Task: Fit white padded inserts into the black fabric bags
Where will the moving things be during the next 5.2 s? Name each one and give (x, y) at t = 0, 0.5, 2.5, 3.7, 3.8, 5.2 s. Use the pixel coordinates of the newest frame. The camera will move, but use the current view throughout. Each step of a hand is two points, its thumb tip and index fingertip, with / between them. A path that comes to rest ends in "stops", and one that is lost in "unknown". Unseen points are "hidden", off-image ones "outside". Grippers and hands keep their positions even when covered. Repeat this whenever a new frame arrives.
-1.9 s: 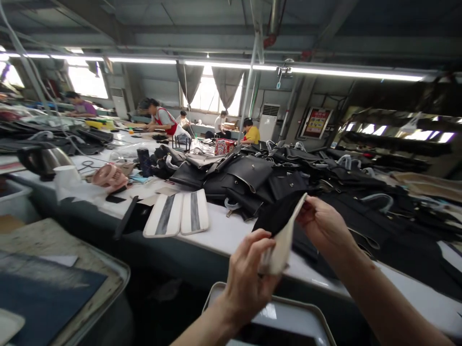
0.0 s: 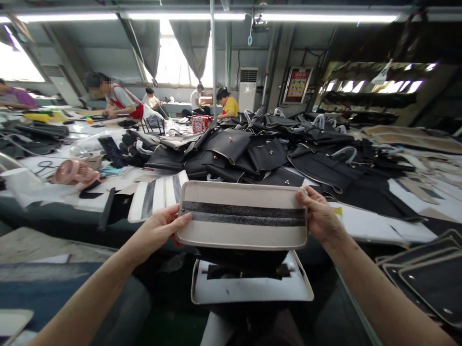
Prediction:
white padded insert with dark stripe: (243, 216) (256, 232) (238, 266) (228, 262) (226, 263) (229, 256)
black fabric bag with beige trim: (251, 290) (251, 290) (203, 294) (211, 297) (211, 297) (206, 291)
left hand: (194, 217)/(198, 215) (219, 232)/(219, 228) (199, 255)/(217, 266) unknown
right hand: (297, 194)/(303, 197) (304, 211)/(309, 214) (233, 279)/(219, 262) (203, 273)/(200, 266) (204, 274)/(200, 265) (205, 269)/(199, 261)

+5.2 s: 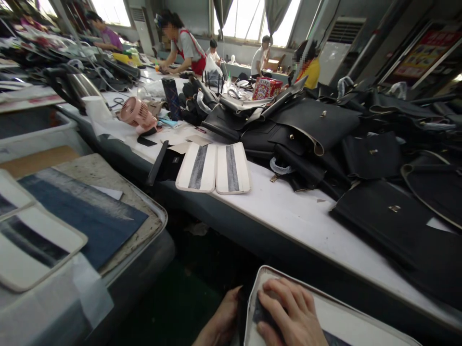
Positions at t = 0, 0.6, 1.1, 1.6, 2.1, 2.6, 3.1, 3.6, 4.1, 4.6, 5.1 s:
white padded insert with dark stripe: (325, 332) outside outside outside outside outside outside outside outside outside outside
black fabric bag with beige trim: (244, 312) (246, 338) (249, 334) (255, 320) (253, 315) (255, 319) (258, 322) (253, 326) (261, 325) (261, 329) (264, 336)
left hand: (255, 296)/(256, 299) (250, 304)/(243, 310) (253, 303)/(246, 319) (267, 288)/(253, 298) (267, 275)/(250, 286) (269, 275)/(255, 290) (269, 285)/(255, 296) (255, 317)/(254, 318) (263, 322)/(264, 302) (271, 313)/(256, 311) (277, 324)/(254, 310)
right hand: (268, 314)/(261, 298) (277, 336)/(263, 320) outside/(263, 320) (276, 341)/(268, 323) (278, 345)/(270, 324) outside/(271, 331) outside/(272, 334) outside/(263, 331) outside/(267, 336) outside/(265, 335) outside/(266, 341)

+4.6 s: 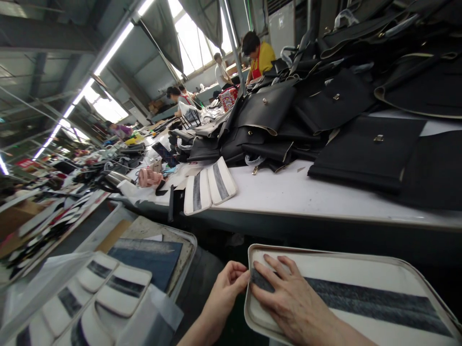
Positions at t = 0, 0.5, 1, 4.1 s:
white padded insert with dark stripe: (342, 298) (346, 298) (330, 289) (321, 288)
black fabric bag with beige trim: (248, 284) (251, 287) (250, 284) outside
left hand: (250, 271)/(247, 274) (254, 276)/(245, 274) (251, 272)/(245, 276) outside/(434, 312)
right hand: (261, 304)/(252, 286) (262, 303)/(253, 290) (270, 295)/(252, 283) (436, 274)/(387, 277)

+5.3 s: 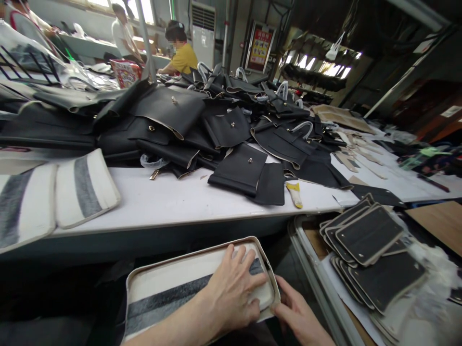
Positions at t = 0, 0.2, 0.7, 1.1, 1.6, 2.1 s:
white padded insert with dark stripe: (200, 292) (199, 289) (197, 285) (192, 287) (223, 272) (233, 268)
black fabric bag with beige trim: (271, 279) (268, 271) (265, 269) (261, 269) (259, 262) (261, 255)
left hand: (263, 306)/(264, 282) (264, 305)/(262, 282) (263, 306)/(262, 277) (263, 304)/(264, 274) (255, 293)/(266, 271) (253, 282)/(261, 267)
right hand: (269, 302)/(262, 278) (269, 279)/(264, 275) (267, 276)/(263, 262) (268, 279)/(257, 266) (261, 283)/(258, 282) (261, 270)/(267, 261)

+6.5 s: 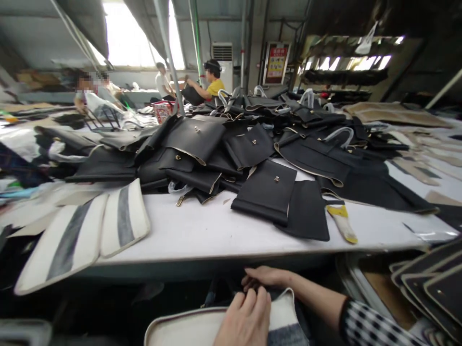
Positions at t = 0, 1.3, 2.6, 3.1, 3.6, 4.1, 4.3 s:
white padded insert with dark stripe: (227, 334) outside outside outside outside outside outside
black fabric bag with beige trim: hidden (203, 317) outside outside (165, 335) (211, 324) (211, 320)
left hand: (265, 315)/(269, 298) (168, 342)/(182, 321) outside unknown

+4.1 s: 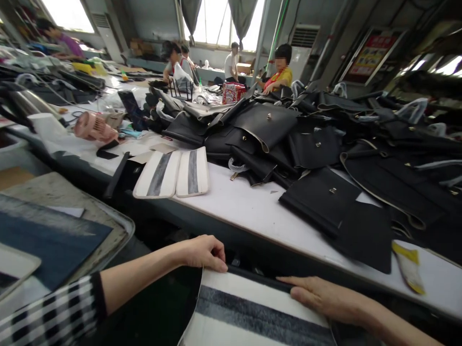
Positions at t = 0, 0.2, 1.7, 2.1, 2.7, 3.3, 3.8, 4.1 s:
white padded insert with dark stripe: (258, 315) (258, 317) (268, 323) stops
black fabric bag with beige trim: (256, 279) (256, 276) hidden hidden outside outside outside outside
left hand: (225, 271)/(222, 266) (231, 269)/(225, 264) outside outside outside outside outside outside
right hand: (291, 289)/(276, 278) (275, 283)/(262, 275) unknown

